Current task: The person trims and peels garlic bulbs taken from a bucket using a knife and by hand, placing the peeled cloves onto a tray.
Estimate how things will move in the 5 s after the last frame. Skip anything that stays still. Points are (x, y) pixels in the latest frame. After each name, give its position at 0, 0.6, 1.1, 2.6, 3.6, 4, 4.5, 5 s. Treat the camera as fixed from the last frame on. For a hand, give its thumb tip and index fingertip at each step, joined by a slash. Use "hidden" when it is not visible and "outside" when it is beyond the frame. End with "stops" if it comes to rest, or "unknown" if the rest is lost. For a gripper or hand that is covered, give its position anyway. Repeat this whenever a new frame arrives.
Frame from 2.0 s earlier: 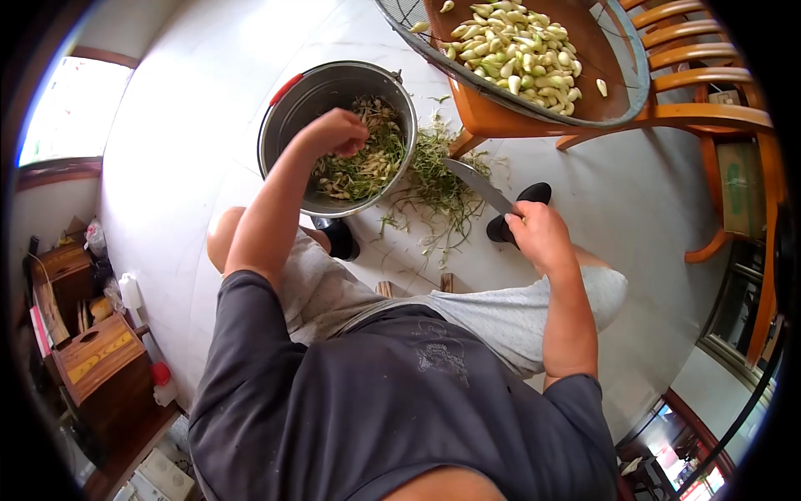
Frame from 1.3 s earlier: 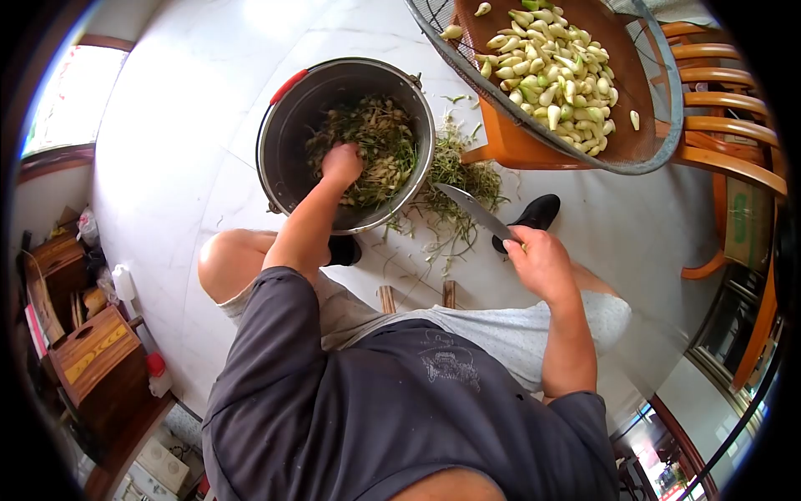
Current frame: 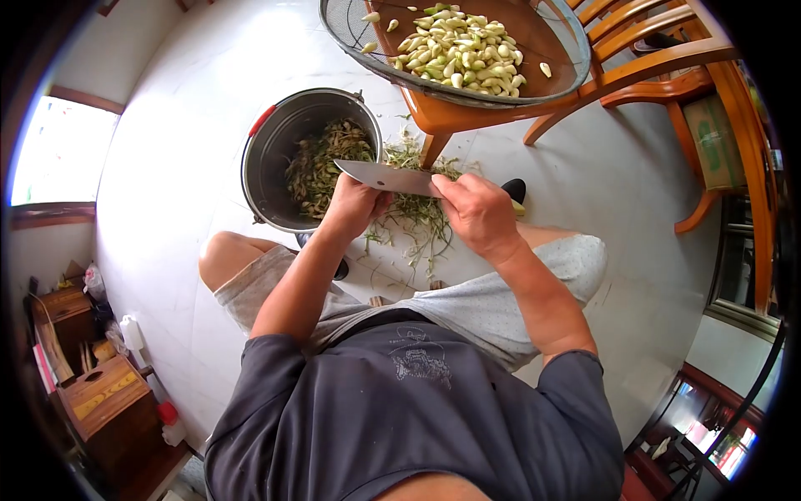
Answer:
kitchen knife: (413, 183) (417, 183) (417, 184) (453, 165) (433, 176) (428, 178) (474, 179) (467, 165)
small garlic bulb: hidden hidden hidden (389, 167) (387, 165) (391, 169) (399, 166) (406, 162)
left hand: (388, 175)/(395, 176) (390, 176)/(399, 172) (387, 177)/(396, 179) (393, 172)/(396, 165) (391, 165)/(383, 165) (393, 166)/(386, 165) (400, 167)/(395, 161) (397, 158)/(407, 156)
right hand: (443, 196)/(439, 182) (442, 195)/(441, 184) (442, 195)/(439, 183) (475, 184)/(472, 180) (454, 195)/(451, 186) (454, 197)/(451, 186) (489, 196)/(492, 200) (484, 186)/(487, 187)

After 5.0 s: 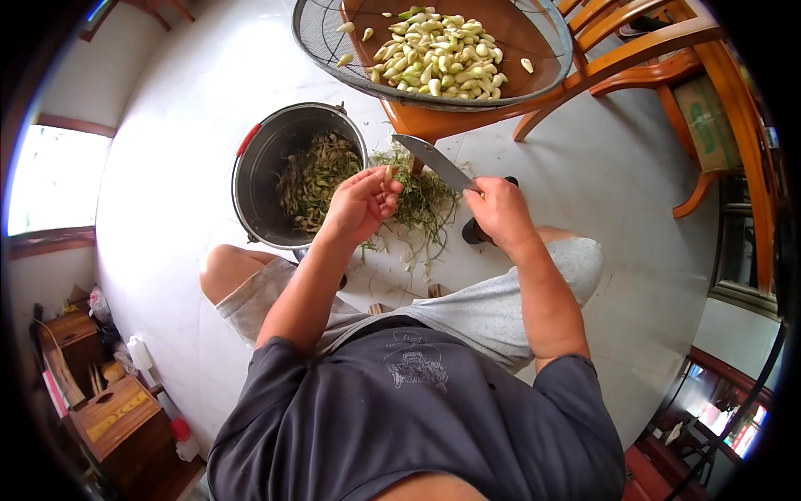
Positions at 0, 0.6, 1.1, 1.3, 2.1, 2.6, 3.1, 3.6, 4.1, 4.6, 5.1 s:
kitchen knife: (451, 173) (453, 174) (454, 178) (455, 175) (420, 181) (417, 182) (416, 186) (402, 185) (409, 192) (441, 180) (436, 173)
small garlic bulb: (388, 175) (404, 115) hidden hidden hidden hidden hidden hidden hidden hidden hidden
plump garlic bulb: hidden hidden hidden hidden hidden hidden (283, 173) (374, 191) (386, 196) (375, 189) (374, 180)
left hand: (379, 172)/(389, 168) (397, 108)/(415, 112) (416, 68)/(421, 78) (413, 218)/(417, 201) (320, 192)/(324, 181) (305, 194)/(307, 191) (280, 176)/(281, 181) (359, 189)/(373, 188) (375, 187)/(386, 189) (372, 190)/(380, 184) (371, 181)/(371, 180)
right hand: (469, 192)/(472, 193) (472, 193)/(478, 196) (474, 196)/(480, 199) (475, 194)/(483, 197) (442, 196)/(447, 196) (442, 197)/(447, 195) (441, 201)/(441, 196) (434, 205)/(431, 192) (445, 206)/(440, 196) (463, 200)/(471, 205) (456, 197)/(456, 192)

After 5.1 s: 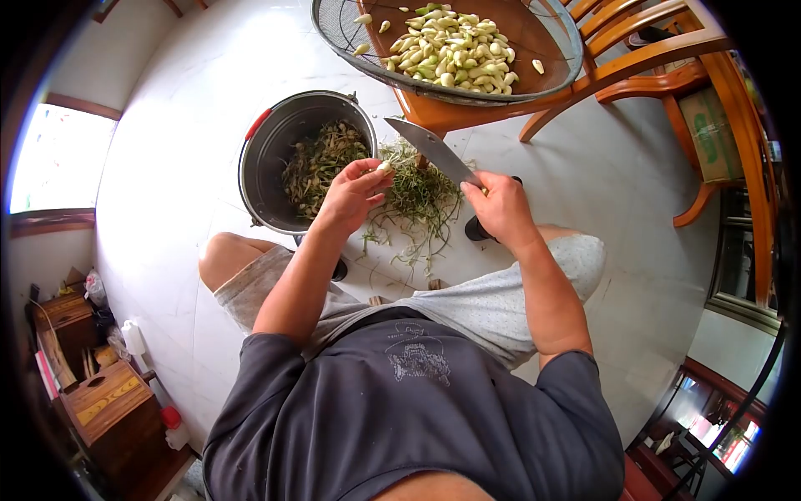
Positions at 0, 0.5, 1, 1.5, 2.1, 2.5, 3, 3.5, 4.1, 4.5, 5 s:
kitchen knife: (447, 162) (428, 177) (421, 179) (424, 175) (449, 180) (440, 165) (419, 181) (419, 182) (423, 167) (420, 178) (417, 181)
right hand: (466, 186)/(466, 182) (453, 195)/(450, 186) (451, 199)/(446, 183) (453, 199)/(449, 182) (467, 198)/(468, 199) (459, 189)/(458, 180) (450, 202)/(445, 173) (450, 200)/(445, 175) (454, 193)/(449, 173) (451, 197)/(443, 168) (448, 198)/(441, 170)

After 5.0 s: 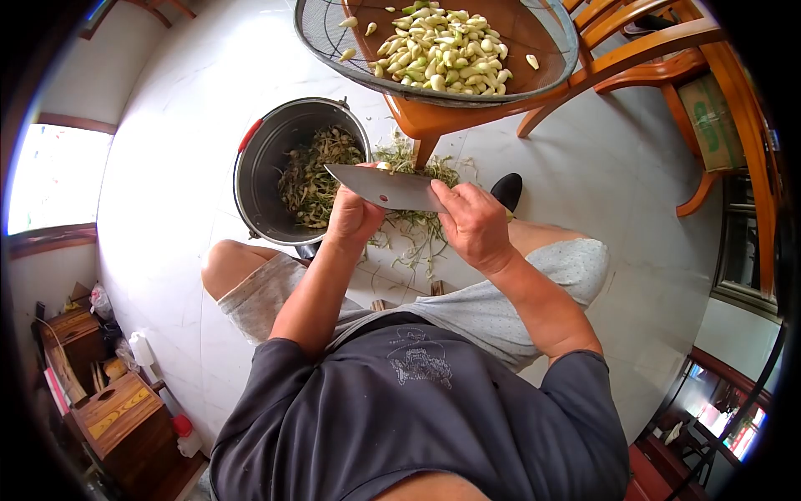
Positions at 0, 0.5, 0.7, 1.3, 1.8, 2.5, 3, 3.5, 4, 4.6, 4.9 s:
kitchen knife: (409, 193) (430, 165) (457, 169) (430, 196) (416, 196) (415, 191) (405, 175) (377, 189) (378, 200) (385, 200) (388, 200)
plump garlic bulb: (382, 167) (377, 160) (378, 67) hidden hidden hidden hidden hidden hidden hidden hidden
slender garlic bulb: hidden hidden hidden hidden hidden hidden (348, 180) (356, 193) (361, 188) (366, 182) (366, 181)
left hand: (374, 180)/(372, 164) (366, 163)/(368, 155) (366, 70)/(373, 64) (303, 190)/(299, 194) (303, 194)/(303, 200) (308, 187)/(305, 189) (346, 178)/(348, 181) (354, 189)/(358, 183) (355, 193)/(364, 185) (354, 190)/(363, 183) (351, 188)/(364, 182)
right hand: (442, 208)/(433, 180) (458, 191)/(454, 171) (475, 196)/(478, 190) (461, 212)/(464, 210) (446, 209)/(448, 206) (440, 202)/(442, 199) (435, 199)/(431, 186) (417, 204)/(407, 186) (412, 204)/(404, 187) (418, 204)/(413, 189) (422, 206)/(414, 189)

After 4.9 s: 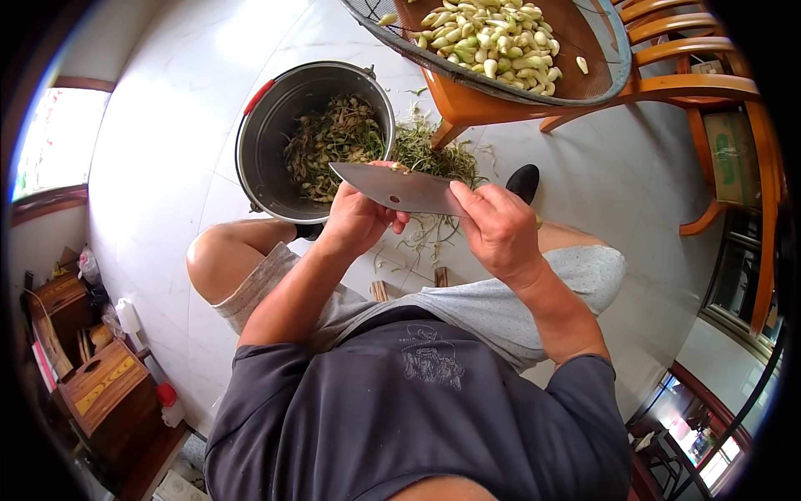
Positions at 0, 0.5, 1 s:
kitchen knife: (425, 193) (426, 193) (479, 175)
slender garlic bulb: (399, 167) (402, 169) (416, 188)
left hand: (382, 172)/(397, 167) (386, 176)/(396, 167) (411, 181)/(423, 185)
right hand: (462, 205)/(458, 186) (461, 203)/(460, 186) (500, 196)/(498, 188)

